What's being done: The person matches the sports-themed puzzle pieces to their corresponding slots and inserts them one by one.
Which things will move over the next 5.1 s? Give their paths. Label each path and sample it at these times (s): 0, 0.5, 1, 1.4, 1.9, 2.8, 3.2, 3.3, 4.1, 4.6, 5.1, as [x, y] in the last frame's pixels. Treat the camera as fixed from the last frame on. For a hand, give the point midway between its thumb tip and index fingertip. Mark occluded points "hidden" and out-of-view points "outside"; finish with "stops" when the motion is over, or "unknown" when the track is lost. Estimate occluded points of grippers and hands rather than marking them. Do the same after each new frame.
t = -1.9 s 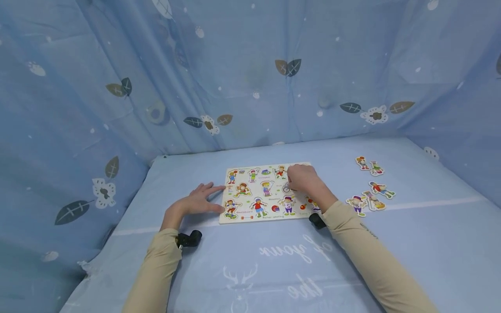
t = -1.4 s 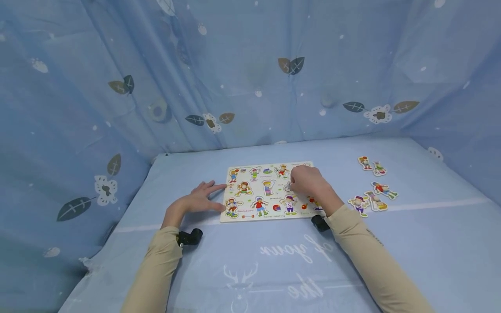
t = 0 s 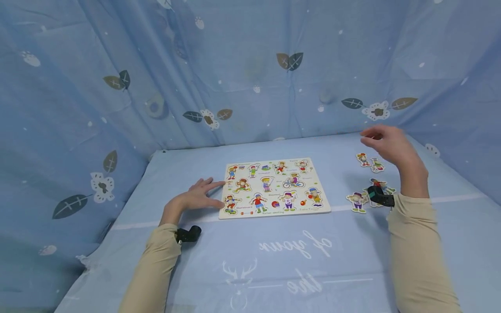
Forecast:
red-shirted roller skater puzzle piece: [380, 185] [380, 185] [382, 185] [381, 184] [377, 180] [369, 173] [364, 171] [363, 170] [359, 164] [345, 164] [324, 165]
right hand: [359, 138] [377, 160] [377, 184] [378, 185] [376, 180] [366, 173] [361, 170] [359, 170] [353, 164] [340, 163] [318, 165]

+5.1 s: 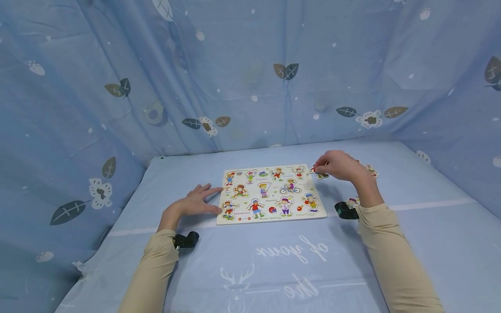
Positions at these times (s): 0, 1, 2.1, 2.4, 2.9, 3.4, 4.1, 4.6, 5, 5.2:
red-shirted roller skater puzzle piece: [319, 171] [286, 176] [257, 207] stops
right hand: [314, 171] [281, 177] [253, 203] [251, 208] stops

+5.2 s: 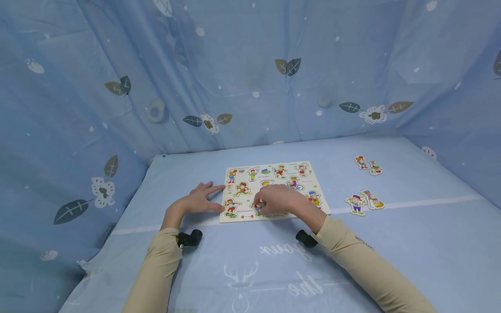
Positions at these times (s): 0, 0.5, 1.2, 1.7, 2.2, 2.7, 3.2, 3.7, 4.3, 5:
green-clothed child puzzle piece: [375, 168] [375, 168] [375, 168] [375, 168] [375, 168] [375, 168] [373, 168] [372, 168] [370, 168] [359, 162]
right hand: [256, 209] [275, 174] [360, 140] [371, 150] [372, 149] [373, 163] [376, 165] [376, 166] [375, 166] [360, 159]

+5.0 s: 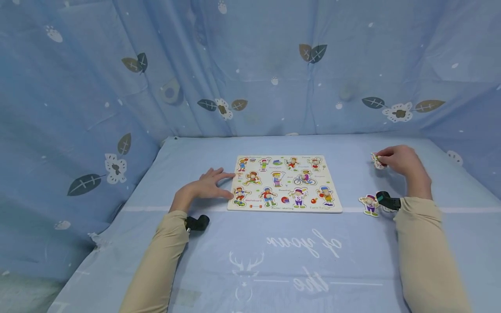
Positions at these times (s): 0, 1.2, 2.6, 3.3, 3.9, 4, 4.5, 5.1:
green-clothed child puzzle piece: [379, 161] [344, 157] [330, 156] [292, 160] [272, 162] [269, 161] [264, 163] [262, 164]
right hand: [378, 158] [349, 157] [331, 160] [293, 160] [273, 161] [271, 161] [265, 164] [261, 161]

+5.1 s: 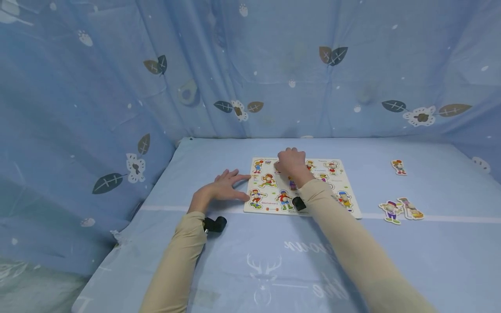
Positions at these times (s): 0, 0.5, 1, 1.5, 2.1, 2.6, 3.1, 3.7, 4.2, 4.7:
right hand: [277, 163] [275, 165] [279, 167] [291, 166] [326, 167] [353, 162] [376, 154] [398, 154] unknown

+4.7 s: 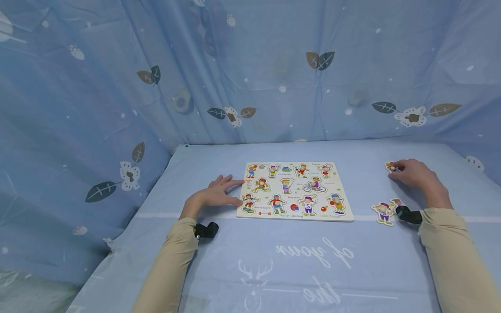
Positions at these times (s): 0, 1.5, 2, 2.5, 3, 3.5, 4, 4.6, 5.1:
orange-haired child puzzle piece: [392, 169] [393, 166] [377, 163] [351, 152] [322, 148] [289, 153] [270, 158] [251, 169] [251, 171]
right hand: [393, 171] [391, 168] [375, 165] [348, 156] [318, 152] [284, 157] [265, 163] [249, 171] [249, 176]

